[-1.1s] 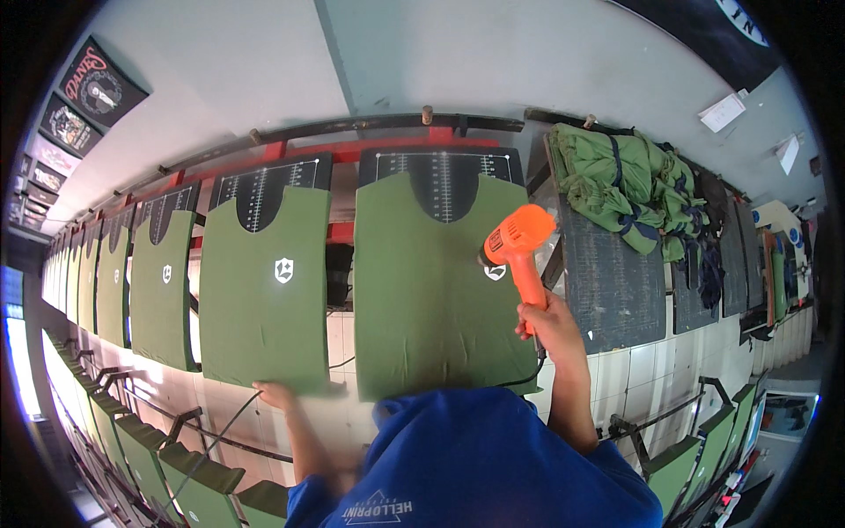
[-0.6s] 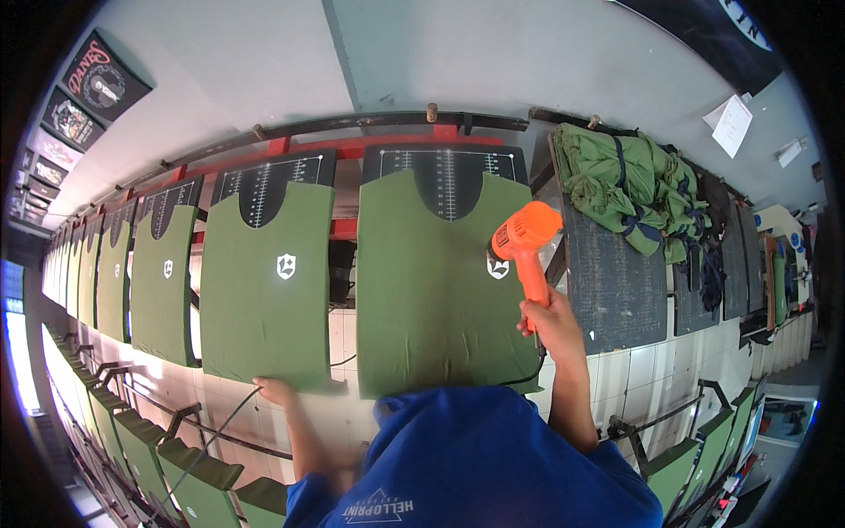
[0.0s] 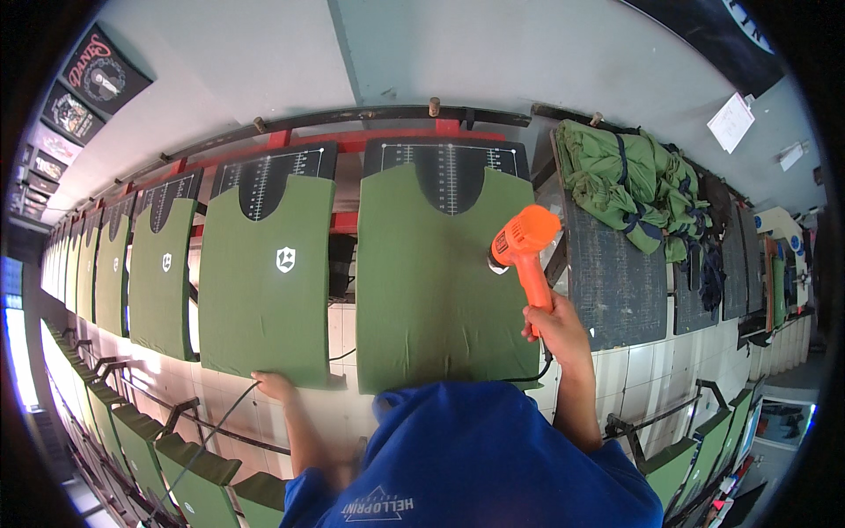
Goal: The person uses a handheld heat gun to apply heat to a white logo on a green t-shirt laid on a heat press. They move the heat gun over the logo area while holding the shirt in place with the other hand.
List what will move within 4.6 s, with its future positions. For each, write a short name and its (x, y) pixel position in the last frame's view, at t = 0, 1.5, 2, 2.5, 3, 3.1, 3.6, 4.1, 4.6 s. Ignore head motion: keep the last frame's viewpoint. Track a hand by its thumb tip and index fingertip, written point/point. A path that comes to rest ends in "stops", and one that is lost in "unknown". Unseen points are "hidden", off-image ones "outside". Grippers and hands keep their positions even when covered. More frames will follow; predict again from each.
orange heat gun: (526, 247) (540, 263) (538, 247) (529, 239) (541, 241) (541, 242) (541, 247) (542, 253) (540, 260)
right hand: (527, 309)/(524, 302) (542, 323)/(541, 316) (536, 306)/(536, 304) (530, 296)/(529, 294) (537, 298)/(536, 297) (539, 298)/(537, 297) (540, 305)/(539, 303) (542, 314)/(540, 307) (542, 321)/(540, 313)

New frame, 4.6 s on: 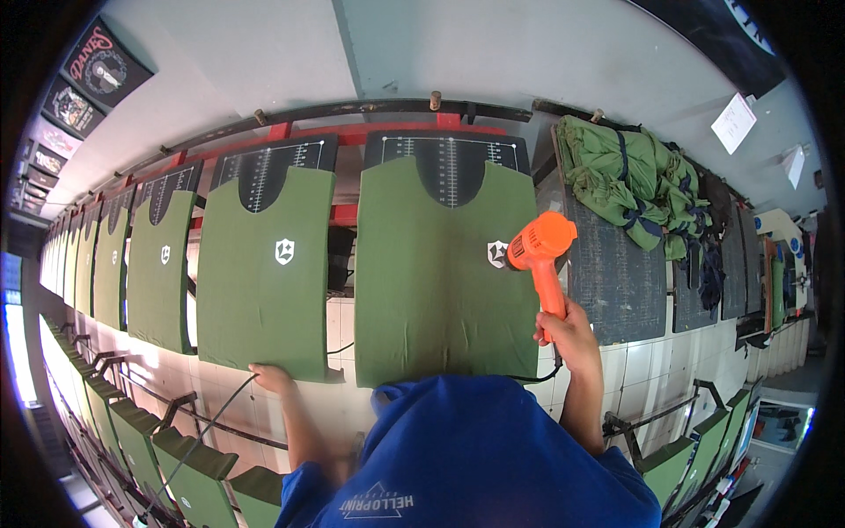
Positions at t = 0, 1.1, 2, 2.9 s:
orange heat gun: (540, 253) (523, 248) (534, 233) (528, 258)
right hand: (542, 315)/(540, 307) (529, 312)/(527, 300) (531, 293)/(530, 290) (526, 320)/(525, 310)

